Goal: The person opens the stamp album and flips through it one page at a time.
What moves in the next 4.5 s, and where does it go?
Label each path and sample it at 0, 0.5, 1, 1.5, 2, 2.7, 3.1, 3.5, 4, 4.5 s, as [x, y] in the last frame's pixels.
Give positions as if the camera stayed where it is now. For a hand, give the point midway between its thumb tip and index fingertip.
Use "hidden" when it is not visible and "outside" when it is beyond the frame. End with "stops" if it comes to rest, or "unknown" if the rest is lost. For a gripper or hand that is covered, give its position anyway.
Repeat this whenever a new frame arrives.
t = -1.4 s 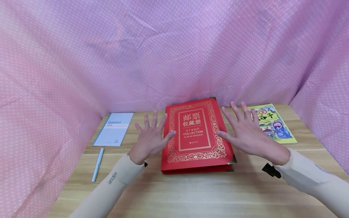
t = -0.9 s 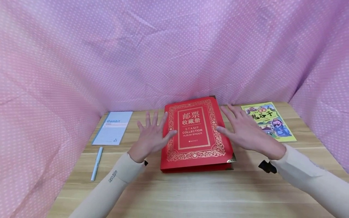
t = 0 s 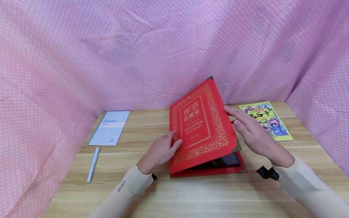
red stamp album: [202, 132] [199, 139] [187, 140] [180, 141] [186, 141] stops
left hand: [179, 138] [198, 115] [137, 118] [108, 139] [128, 152] [136, 154] [152, 138] [168, 128] [176, 114] [162, 121]
right hand: [226, 116] [205, 128] [206, 141] [234, 149] [238, 151] [236, 145] [224, 140] [215, 135] [209, 129] [187, 155]

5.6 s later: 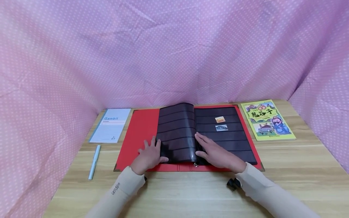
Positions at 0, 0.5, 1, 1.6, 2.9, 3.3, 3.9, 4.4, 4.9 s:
left hand: [162, 152] [160, 150] [150, 150] [150, 152] unknown

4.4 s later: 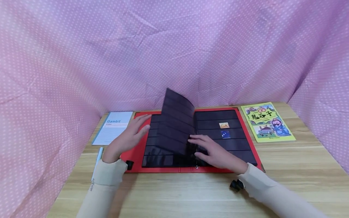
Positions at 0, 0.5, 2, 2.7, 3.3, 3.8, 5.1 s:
left hand: [150, 124] [162, 147] [149, 151] stops
right hand: [191, 149] [189, 152] [184, 145] [184, 146] [233, 145] [235, 142] [226, 126]

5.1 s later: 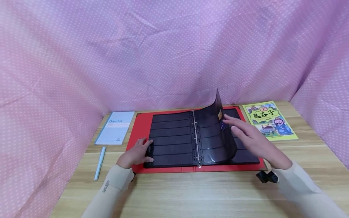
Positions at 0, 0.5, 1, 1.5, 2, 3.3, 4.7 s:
left hand: [150, 152] [150, 152] [150, 150] [146, 120] [162, 146] [152, 147] [149, 151]
right hand: [227, 125] [233, 114] [214, 123] [193, 148] [192, 150] [187, 147] [239, 138]

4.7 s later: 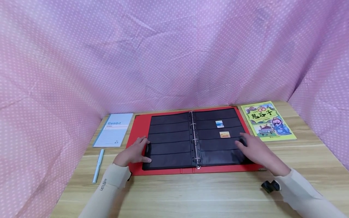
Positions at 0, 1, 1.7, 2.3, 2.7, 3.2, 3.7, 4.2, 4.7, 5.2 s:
left hand: [148, 153] [148, 153] [146, 141] [153, 131] [161, 148] [158, 147] [153, 147] stops
right hand: [237, 139] [231, 118] [201, 127] [186, 152] [188, 150] [193, 143] [187, 145] [185, 146] [197, 140] [236, 140]

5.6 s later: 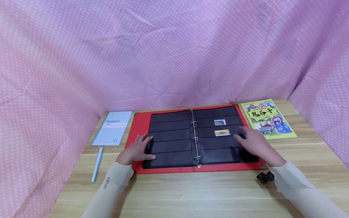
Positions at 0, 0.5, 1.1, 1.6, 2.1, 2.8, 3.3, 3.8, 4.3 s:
right hand: [238, 132] [226, 127] [231, 113] [231, 109] [202, 135] [192, 153] [195, 143] [189, 144] [194, 128]

